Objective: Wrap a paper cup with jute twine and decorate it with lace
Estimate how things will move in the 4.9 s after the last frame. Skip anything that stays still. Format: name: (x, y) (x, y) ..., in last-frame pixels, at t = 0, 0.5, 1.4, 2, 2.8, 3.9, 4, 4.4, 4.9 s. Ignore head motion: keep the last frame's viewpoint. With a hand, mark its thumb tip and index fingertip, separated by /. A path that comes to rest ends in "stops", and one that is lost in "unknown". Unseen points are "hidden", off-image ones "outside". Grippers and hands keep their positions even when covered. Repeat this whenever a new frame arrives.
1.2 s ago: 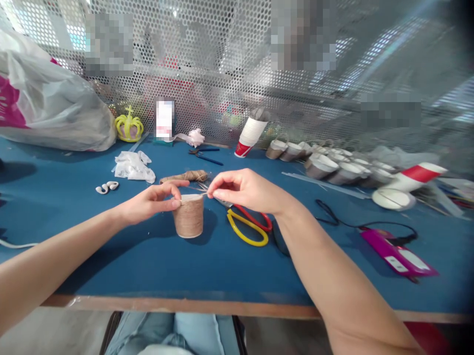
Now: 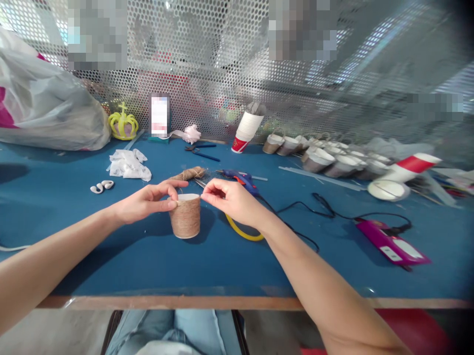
twine-wrapped paper cup: (185, 216) (184, 216) (177, 221) (184, 220) (186, 222) (189, 209) (186, 204) (189, 208) (186, 204)
blue hot glue gun: (242, 180) (242, 180) (242, 180) (242, 180) (242, 180) (239, 177) (241, 174) (249, 166) (232, 205)
left hand: (179, 203)/(175, 206) (178, 201)/(174, 205) (184, 215)/(178, 212) (186, 212)/(179, 213) (186, 207)/(181, 211) (181, 201)/(177, 203) (179, 196)/(175, 197) stops
right hand: (202, 196)/(207, 200) (199, 197)/(194, 199) (191, 202)/(184, 209) (196, 203)/(191, 208) (203, 188)/(194, 190) (240, 186)/(242, 185) (240, 183)/(241, 184) (234, 181)/(237, 187) (221, 214)/(229, 231)

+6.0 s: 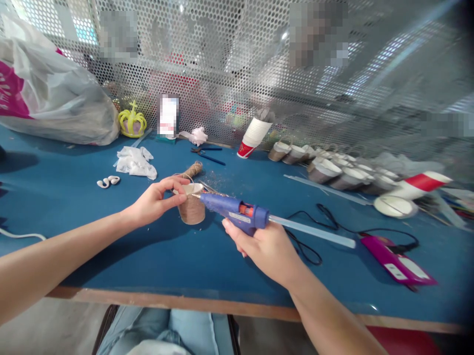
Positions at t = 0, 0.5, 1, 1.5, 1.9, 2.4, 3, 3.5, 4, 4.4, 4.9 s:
blue hot glue gun: (238, 211) (243, 207) (243, 202) (243, 202) (244, 200) (245, 200) (245, 202) (242, 206) (244, 201) (247, 198) (254, 179)
right hand: (226, 221)/(235, 241) (231, 217)/(239, 237) (232, 213)/(240, 230) (232, 212)/(238, 228) (231, 209)/(239, 226) (231, 211)/(239, 227) (232, 213)/(242, 231) (230, 217)/(236, 232) (232, 212)/(240, 229) (232, 210)/(236, 225) (246, 184)/(251, 189)

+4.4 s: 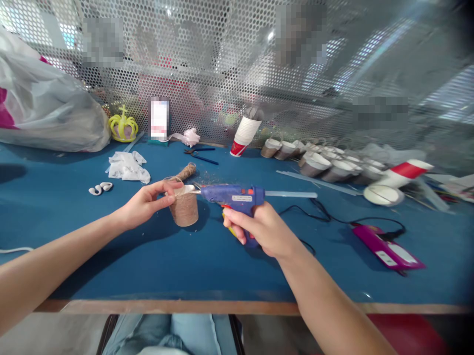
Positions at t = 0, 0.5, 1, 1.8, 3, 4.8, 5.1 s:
twine-wrapped paper cup: (184, 206) (184, 206) (184, 208) (181, 213) (184, 215) (178, 214) (177, 216)
blue hot glue gun: (236, 196) (246, 177) (245, 180) (242, 186) stops
bundle of jute twine: (186, 173) (186, 173) (186, 173) (177, 174) stops
left hand: (177, 196)/(173, 201) (176, 198)/(173, 201) (177, 202)/(173, 206) (177, 202)/(171, 207) (177, 206)/(174, 210) (152, 163)/(152, 186) (180, 203)/(179, 198)
right hand: (222, 210)/(228, 224) (238, 182)/(242, 187) (219, 176)/(212, 177) (206, 195)/(206, 203) (205, 203)/(208, 208) (194, 206)/(192, 208) (191, 206)/(189, 208)

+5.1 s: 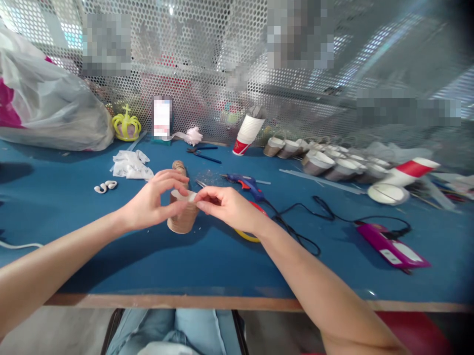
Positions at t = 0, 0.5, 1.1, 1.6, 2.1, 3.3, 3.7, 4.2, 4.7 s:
twine-wrapped paper cup: (182, 214) (180, 217) (177, 213) (176, 214) (176, 216) (188, 208) (185, 206) (188, 203) (188, 202)
blue hot glue gun: (247, 184) (247, 184) (247, 184) (247, 184) (247, 184) (244, 181) (249, 167) (235, 204) (225, 209)
left hand: (185, 201)/(185, 197) (183, 206)/(182, 209) (180, 203)/(175, 205) (178, 202)/(174, 205) (181, 204)/(176, 208) (179, 201)/(176, 204) (175, 196)/(173, 198) (179, 196)/(177, 199) (180, 196)/(178, 199)
right hand: (196, 204)/(194, 206) (193, 210)/(186, 201) (192, 210)/(187, 200) (186, 208)/(182, 201) (184, 210)/(182, 202) (247, 191)/(247, 190) (240, 181)/(240, 182) (221, 214)/(227, 228) (219, 216)/(218, 222)

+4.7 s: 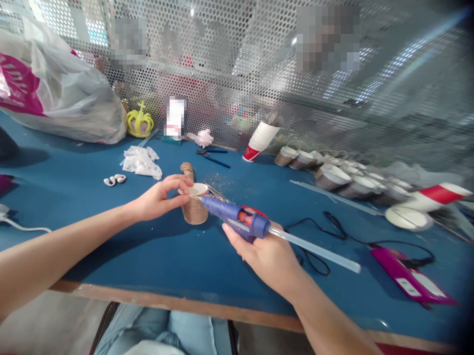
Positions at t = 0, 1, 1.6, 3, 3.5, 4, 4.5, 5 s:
blue hot glue gun: (237, 216) (235, 219) (242, 217) (248, 206) (250, 205) (251, 205) (251, 205) (248, 209)
right hand: (227, 222)/(225, 228) (228, 223)/(224, 226) (232, 221)/(230, 229) (237, 215)/(247, 234) (238, 215)/(246, 231) (238, 215)/(246, 233) (238, 215)/(249, 235) (235, 220)/(240, 233)

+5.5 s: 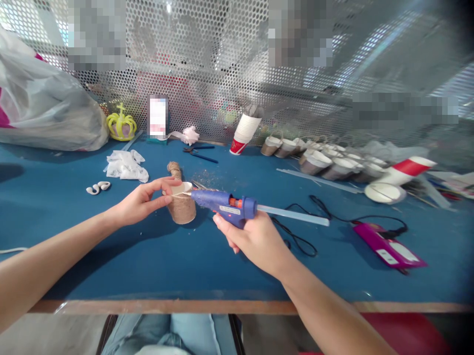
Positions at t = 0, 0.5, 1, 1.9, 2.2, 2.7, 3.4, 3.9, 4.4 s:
twine-wrapped paper cup: (182, 203) (180, 204) (179, 204) (178, 204) (179, 204) (179, 204) (179, 207) (178, 217) (179, 221)
blue hot glue gun: (227, 206) (231, 202) (232, 195) (230, 197) (230, 199) (246, 175) (243, 179) (240, 183) (240, 183)
left hand: (173, 197)/(169, 201) (170, 197)/(168, 200) (165, 196)/(164, 199) (166, 195)/(164, 198) (167, 195)/(164, 198) (168, 196)/(165, 199) (170, 199)/(168, 201) (170, 205)/(168, 208) (171, 209)/(170, 213)
right hand: (216, 217)/(226, 234) (220, 213)/(227, 227) (220, 207)/(229, 226) (218, 209)/(226, 225) (218, 211)/(226, 228) (237, 182)/(240, 186) (219, 181)/(221, 184) (196, 202)/(199, 209) (198, 206)/(200, 206)

